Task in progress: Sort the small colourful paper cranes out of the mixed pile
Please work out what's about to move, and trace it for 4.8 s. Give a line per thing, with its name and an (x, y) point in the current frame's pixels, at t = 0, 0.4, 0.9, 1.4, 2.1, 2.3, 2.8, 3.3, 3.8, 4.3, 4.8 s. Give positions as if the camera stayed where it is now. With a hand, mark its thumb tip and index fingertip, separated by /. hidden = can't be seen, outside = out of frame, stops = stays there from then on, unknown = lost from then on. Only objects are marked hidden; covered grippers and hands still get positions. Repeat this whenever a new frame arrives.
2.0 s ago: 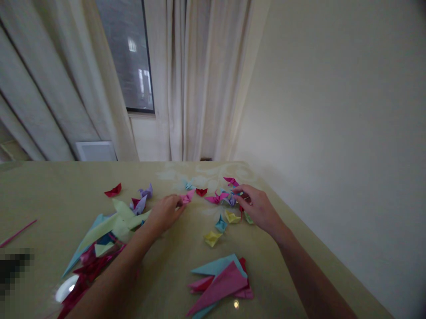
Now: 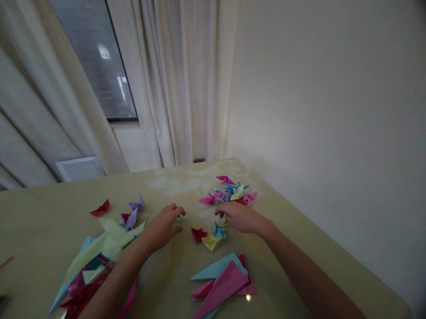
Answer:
light blue paper crane: (181, 216) (175, 215) (181, 216) (202, 211) stops
light green paper boat: (245, 214) (245, 214) (250, 225) stops
yellow paper boat: (223, 222) (223, 222) (223, 222) (234, 224) (232, 228) stops
purple paper crane: (131, 219) (131, 219) (131, 219) (131, 219) (137, 211) (139, 208) (200, 221) (233, 184) (217, 211) stops
light green paper pinwheel: (118, 237) (118, 237) (118, 237) (118, 237) (118, 237) (118, 237) (118, 237) (118, 237) (118, 237) (124, 252) (125, 246)
left hand: (178, 226)/(184, 216) (170, 221)/(173, 204) (174, 216)/(176, 216) (185, 212)/(187, 202) (141, 214)/(136, 218) (146, 198)/(143, 200) (196, 210)/(195, 212) (137, 223)/(133, 214) (137, 219)/(139, 221) (133, 239)/(135, 224) (125, 229)/(127, 224)
right hand: (226, 214)/(216, 215) (247, 207)/(247, 214) (239, 208)/(236, 216) (237, 216)/(233, 220) (221, 223)/(210, 224) (219, 212)/(210, 214) (199, 224)/(196, 214) (235, 183)/(236, 183) (227, 195)/(226, 196) (223, 193)/(221, 193) (229, 184)/(228, 184)

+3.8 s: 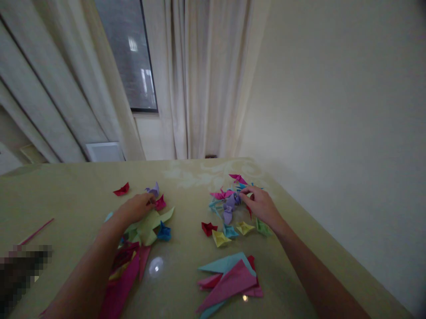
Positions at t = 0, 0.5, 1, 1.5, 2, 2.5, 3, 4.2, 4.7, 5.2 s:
light green paper pinwheel: (148, 227) (146, 230) (145, 226) (191, 203) (209, 167) (210, 183) stops
purple paper airplane: hidden hidden hidden hidden hidden (142, 200) (204, 220) (228, 268) (227, 283) (208, 288)
blue paper boat: (163, 232) (163, 232) (163, 232) (163, 232) (163, 232) (163, 232) (163, 232) (165, 235) (199, 230) (199, 230)
pink paper airplane: (232, 282) (232, 282) (232, 282) (232, 282) (232, 282) (232, 282) (232, 282) (232, 282) (234, 303) (227, 309)
left hand: (152, 204)/(153, 206) (148, 221)/(150, 208) (141, 211)/(144, 207) (179, 198)/(175, 197) (141, 198)/(141, 194) (146, 200)/(145, 202) (203, 192)/(192, 183) (169, 226)/(167, 225) (186, 212)/(189, 212) (130, 218)/(124, 212)
right hand: (240, 194)/(239, 195) (238, 191)/(236, 191) (246, 183)/(244, 183) (203, 217)/(209, 184) (212, 165)/(213, 162) (223, 180)/(224, 173) (207, 211)/(204, 194) (227, 267)/(223, 267) (223, 274)/(221, 263) (220, 315)/(208, 266)

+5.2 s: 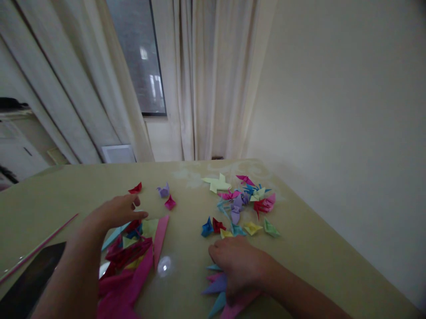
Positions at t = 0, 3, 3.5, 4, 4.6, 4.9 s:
purple paper airplane: (217, 284) (240, 289) stops
magenta paper pinwheel: (121, 292) (121, 292) (121, 292) (145, 283) (170, 258) (204, 211)

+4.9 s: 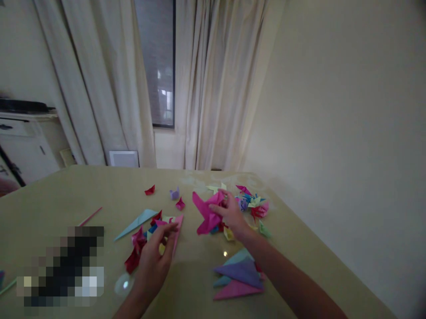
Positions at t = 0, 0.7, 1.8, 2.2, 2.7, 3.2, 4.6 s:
red paper boat: (220, 226) (220, 226) (220, 226) (231, 230) (225, 231) stops
light green paper boat: (264, 229) (264, 229) (262, 228) (262, 227) hidden hidden (257, 246)
blue paper boat: (213, 227) (213, 227) (213, 227) (224, 231) (218, 230) stops
magenta paper pinwheel: (210, 212) (223, 193) stops
yellow paper boat: (162, 253) (162, 253) (162, 253) (162, 253) hidden hidden (260, 229)
light green paper boat: (155, 237) (155, 237) (155, 237) (155, 237) hidden hidden (195, 243)
left hand: (179, 233)/(181, 226) (171, 236)/(171, 237) (202, 238)/(202, 228) (233, 235)/(230, 224) (171, 237)/(168, 228) (177, 237)/(182, 232) (197, 245)/(195, 242)
right hand: (206, 212)/(214, 196) (182, 230)/(176, 222) (265, 225)/(256, 220) (262, 228)/(257, 219) (248, 232)/(241, 226) (248, 233)/(241, 223) (262, 228)/(261, 229)

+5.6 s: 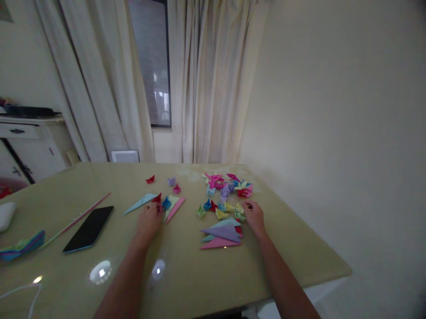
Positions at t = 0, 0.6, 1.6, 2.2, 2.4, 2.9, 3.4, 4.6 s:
pink paper boat: hidden (198, 207) (214, 219) stops
red paper boat: hidden (190, 211) (218, 207) (247, 205) stops
red paper boat: (154, 225) (154, 225) (154, 225) (190, 220) (198, 219) (207, 223) (236, 201) hidden
blue paper boat: (166, 204) (166, 204) (166, 204) (166, 204) (166, 204) (166, 204) (172, 205) (235, 207)
left hand: (159, 209)/(158, 208) (193, 208)/(196, 202) (198, 218)/(198, 207) (174, 210)/(174, 209) (202, 219)/(202, 215) (204, 218)/(205, 214) (171, 207)/(171, 202) (170, 205)/(173, 195)
right hand: (242, 202)/(242, 204) (240, 200)/(239, 203) (223, 208)/(221, 208) (254, 197)/(252, 199) (224, 212)/(223, 207) (204, 233)/(202, 225) (235, 202)/(232, 202) (231, 204)/(228, 203)

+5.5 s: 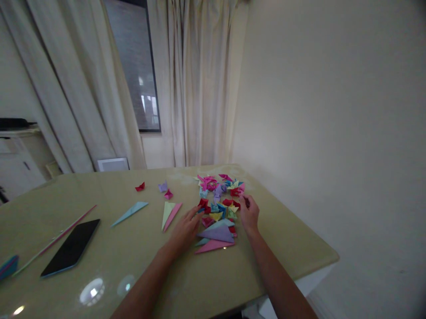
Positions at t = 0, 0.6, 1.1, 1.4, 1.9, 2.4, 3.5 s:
purple paper airplane: (218, 234) (218, 234) (221, 236) (223, 236) (225, 235) (230, 233) (222, 239)
left hand: (197, 221)/(206, 212) (192, 228)/(204, 214) (216, 248)/(214, 228) (212, 244)/(212, 233) (213, 245)/(215, 229) (221, 241)/(221, 232) (216, 244)/(215, 229)
right hand: (241, 195)/(239, 196) (240, 196)/(238, 196) (237, 197)/(235, 197) (235, 199)/(232, 199) (231, 201)/(228, 204) (225, 203)/(228, 214) (220, 212)/(220, 216)

